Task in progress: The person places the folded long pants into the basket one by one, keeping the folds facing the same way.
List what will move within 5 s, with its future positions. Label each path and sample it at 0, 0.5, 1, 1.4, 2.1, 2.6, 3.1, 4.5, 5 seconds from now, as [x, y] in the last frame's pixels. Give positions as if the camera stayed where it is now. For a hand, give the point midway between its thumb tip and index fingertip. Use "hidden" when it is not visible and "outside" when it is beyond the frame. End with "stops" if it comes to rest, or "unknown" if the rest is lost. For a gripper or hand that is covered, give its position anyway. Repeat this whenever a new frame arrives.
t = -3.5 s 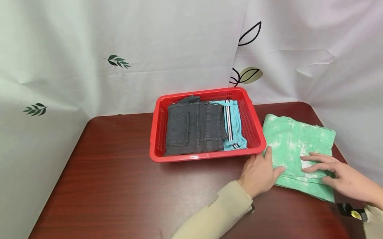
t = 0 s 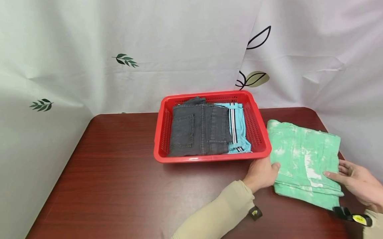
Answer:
folded green tie-dye pants: [305, 163] [306, 163] [309, 164] [310, 164] [314, 164] [316, 163] [317, 162] [309, 153] [305, 150]
left hand: [275, 154] [275, 154] [278, 155] [282, 159] [287, 161] [290, 163] [290, 161] [282, 153] [277, 150]
right hand: [336, 164] [336, 163] [337, 165] [339, 165] [343, 164] [346, 163] [344, 162] [335, 153] [331, 150]

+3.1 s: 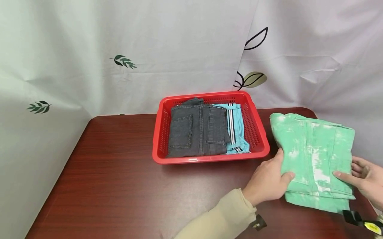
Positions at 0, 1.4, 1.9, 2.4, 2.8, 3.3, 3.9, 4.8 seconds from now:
folded green tie-dye pants: [315, 161] [307, 152] [303, 149] [299, 146] [296, 144] [294, 142] [289, 138] [276, 132]
left hand: [288, 160] [280, 153] [276, 150] [272, 147] [268, 145] [266, 144] [262, 141] [249, 135]
right hand: [342, 162] [333, 153] [329, 149] [325, 144] [325, 142] [321, 140] [315, 136] [303, 132]

